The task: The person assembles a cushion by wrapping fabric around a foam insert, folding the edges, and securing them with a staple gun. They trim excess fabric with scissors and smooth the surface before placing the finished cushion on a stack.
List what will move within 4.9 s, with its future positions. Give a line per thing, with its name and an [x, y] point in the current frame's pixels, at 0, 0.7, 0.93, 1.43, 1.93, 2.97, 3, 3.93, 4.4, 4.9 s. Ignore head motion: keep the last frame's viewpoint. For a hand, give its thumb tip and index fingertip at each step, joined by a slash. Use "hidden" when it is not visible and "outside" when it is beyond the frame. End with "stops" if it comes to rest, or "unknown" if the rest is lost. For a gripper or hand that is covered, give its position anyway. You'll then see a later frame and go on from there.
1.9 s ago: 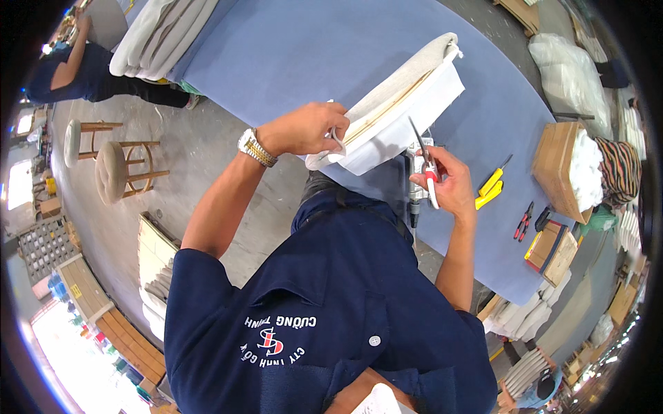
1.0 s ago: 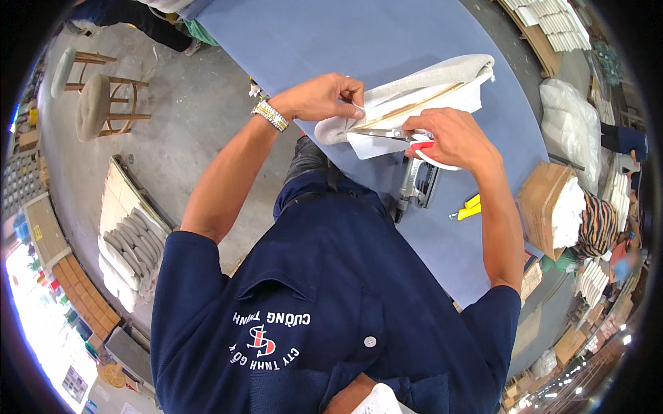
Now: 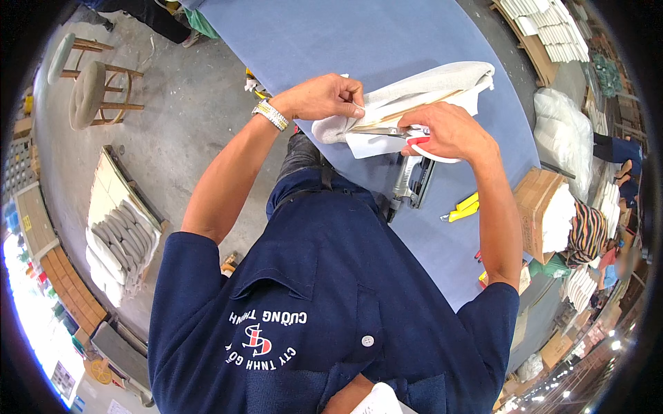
light grey upholstered cushion: [404, 101] [401, 98] [390, 102] [392, 100] [393, 97] [391, 100] [391, 100] [386, 99] stops
red and white scissors: [402, 132] [392, 126] [390, 126] [389, 128] [398, 120] [403, 121] [402, 121] [390, 124] stops
left hand: [362, 115]/[356, 114] [363, 113]/[356, 112] [361, 112]/[354, 112] [358, 110]/[351, 110] [349, 104]/[347, 104] [333, 116]/[333, 111] [333, 116]/[334, 112] [343, 114]/[343, 111] stops
right hand: [407, 152]/[404, 129] [406, 134]/[390, 118] [397, 136]/[385, 116] [401, 133]/[387, 118] [402, 131]/[394, 107] [401, 131]/[390, 111] [401, 131]/[390, 111] [394, 132]/[383, 115] [392, 137]/[380, 120] [397, 131]/[386, 117]

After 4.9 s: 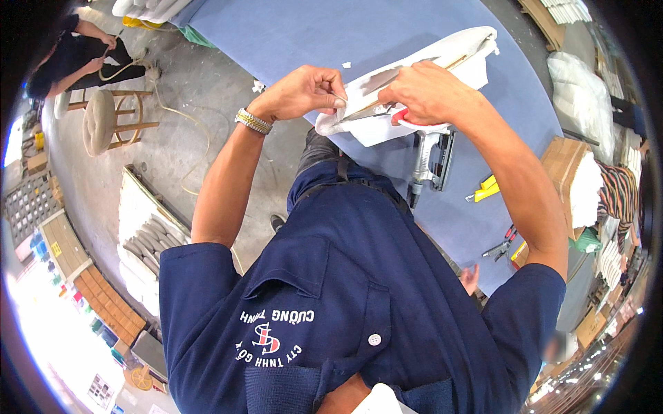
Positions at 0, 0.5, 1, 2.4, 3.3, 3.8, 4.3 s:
light grey upholstered cushion: [385, 83] [383, 82] [384, 77] [385, 76] [414, 74] [417, 80] [420, 81]
red and white scissors: [387, 110] [387, 105] [389, 100] [396, 99] [468, 173] [474, 169] [474, 169]
left hand: [343, 102]/[342, 101] [331, 98]/[330, 96] [332, 91]/[330, 91] [344, 128]/[342, 86] [339, 125]/[340, 86] [344, 134]/[347, 96] [348, 136]/[349, 99]
right hand: [403, 113]/[390, 101] [400, 127]/[386, 99] [398, 123]/[387, 93] [403, 123]/[389, 91] [468, 164]/[475, 157] [348, 124]/[355, 118] [355, 124]/[354, 130]

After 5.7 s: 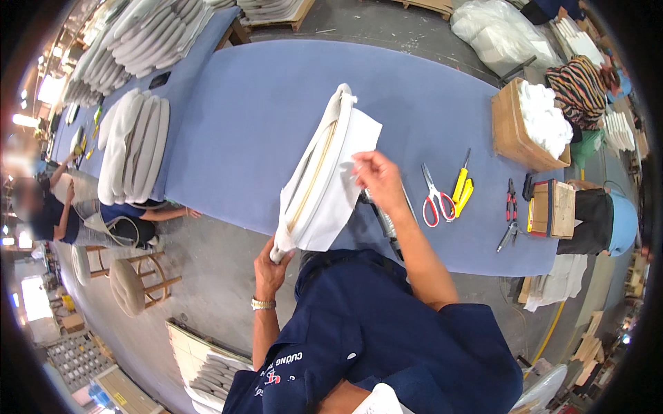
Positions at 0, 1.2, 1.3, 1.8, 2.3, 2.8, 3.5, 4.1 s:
light grey upholstered cushion: [321, 174] [328, 183] [324, 180] [311, 187] [312, 192] [269, 194] [335, 231] [331, 230]
left hand: [294, 253]/[279, 233] [335, 107]/[325, 114] [330, 104]/[321, 114] [275, 253]/[278, 236] [281, 231]/[262, 209] [273, 134]/[283, 130] [359, 232]/[360, 194] [370, 224]/[371, 176]
right hand: [355, 166]/[350, 161] [335, 163]/[353, 138] [329, 167]/[354, 138] [310, 176]/[307, 139] [269, 193]/[276, 190] [289, 167]/[288, 175] [357, 241]/[385, 213] [383, 210]/[383, 216]

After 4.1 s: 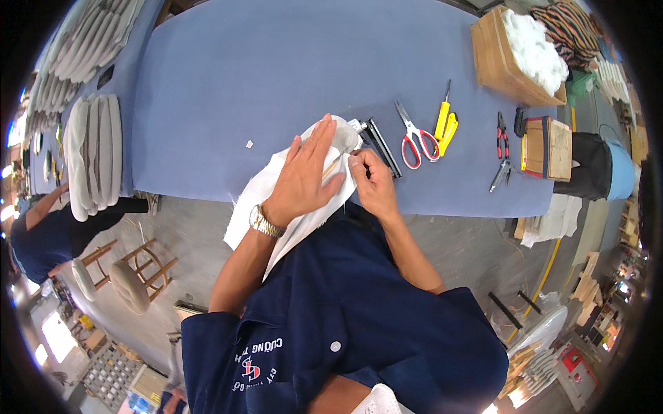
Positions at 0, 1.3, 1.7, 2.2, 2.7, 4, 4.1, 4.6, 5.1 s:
light grey upholstered cushion: [295, 191] [302, 165] [299, 157] [300, 153] [295, 152] [285, 179] [286, 178] [281, 174] [285, 179]
yellow-handled screwdriver: [443, 114] [440, 116] [431, 93] [380, 73] [358, 90] [394, 117] stops
silver pneumatic staple gun: [376, 148] [376, 148] [376, 148] [376, 148] [376, 148] [376, 148] [376, 148] [367, 150] [394, 171]
left hand: [339, 177]/[330, 123] [348, 158]/[354, 116] [336, 147]/[328, 115] [329, 144]/[317, 119] [335, 151]/[323, 128] [333, 163]/[331, 125] [331, 158]/[331, 125] [331, 155]/[320, 128] [343, 162]/[335, 146]
right hand: [351, 159]/[354, 165] [434, 112]/[448, 107] [439, 90]/[426, 84] [388, 64]/[373, 71] [370, 76]/[358, 86] [341, 151]/[342, 158] [343, 148]/[343, 155] [356, 166]/[364, 139] [381, 179]/[386, 165]

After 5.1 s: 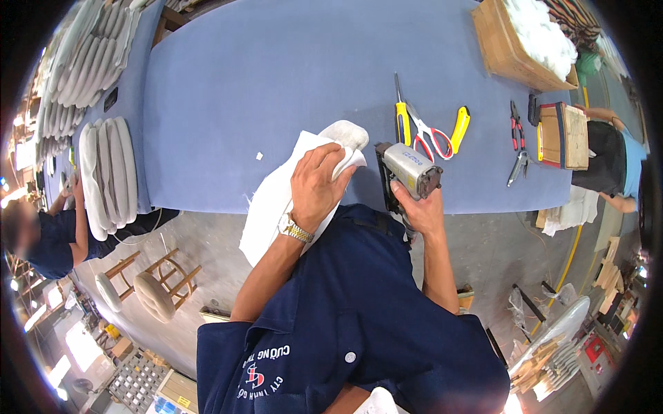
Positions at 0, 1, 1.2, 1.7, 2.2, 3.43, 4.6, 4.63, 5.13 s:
light grey upholstered cushion: [295, 191] [315, 194] [318, 195] [321, 192] [322, 194] [306, 186] [291, 188] [289, 187] [286, 186]
silver pneumatic staple gun: [405, 176] [401, 184] [390, 186] [407, 190] [407, 190] [407, 190] [387, 194] [387, 193] [384, 185]
left hand: [352, 170]/[343, 154] [338, 157]/[341, 149] [342, 160]/[344, 153] [318, 140]/[347, 149] [337, 151]/[352, 161] [343, 184]/[347, 165] [333, 161]/[332, 130] [331, 159]/[330, 128] [332, 149]/[328, 117]
right hand: [393, 184]/[398, 169] [387, 195]/[396, 178] [384, 199]/[393, 174] [374, 155]/[371, 138] [371, 159]/[370, 138] [354, 169]/[362, 134] [365, 196]/[370, 169] [365, 197]/[370, 170] [371, 199]/[376, 160]

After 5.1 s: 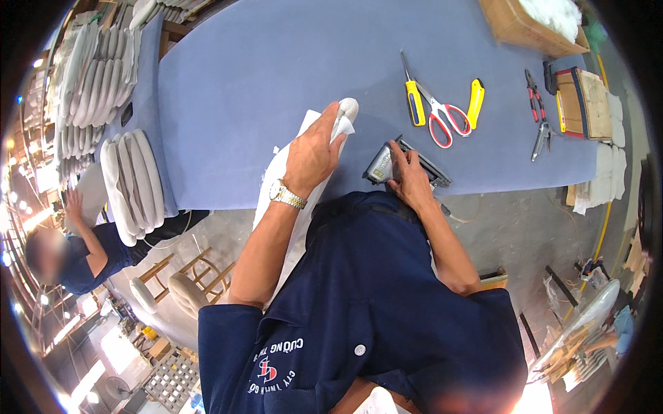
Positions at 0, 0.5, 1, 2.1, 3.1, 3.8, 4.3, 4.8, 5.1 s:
light grey upholstered cushion: [300, 176] [302, 174] [300, 173] [307, 162] [309, 172] [313, 180] [340, 194] [315, 170] [309, 157]
silver pneumatic staple gun: [404, 168] [404, 146] [379, 144] [373, 131] [379, 132] [379, 172] stops
left hand: [343, 136]/[335, 103] [348, 137]/[340, 110] [340, 142]/[339, 109] [342, 144]/[341, 112] [357, 142]/[350, 114] [366, 150]/[354, 121] [262, 221]/[253, 214] [259, 232]/[259, 227] [264, 212]/[256, 219]
right hand: [393, 183]/[394, 143] [390, 161]/[394, 135] [370, 161]/[371, 122] [372, 162]/[368, 116] [387, 162]/[382, 124] [382, 156]/[382, 135] [399, 112]/[380, 116] [353, 103]/[346, 95] [408, 104]/[420, 92]

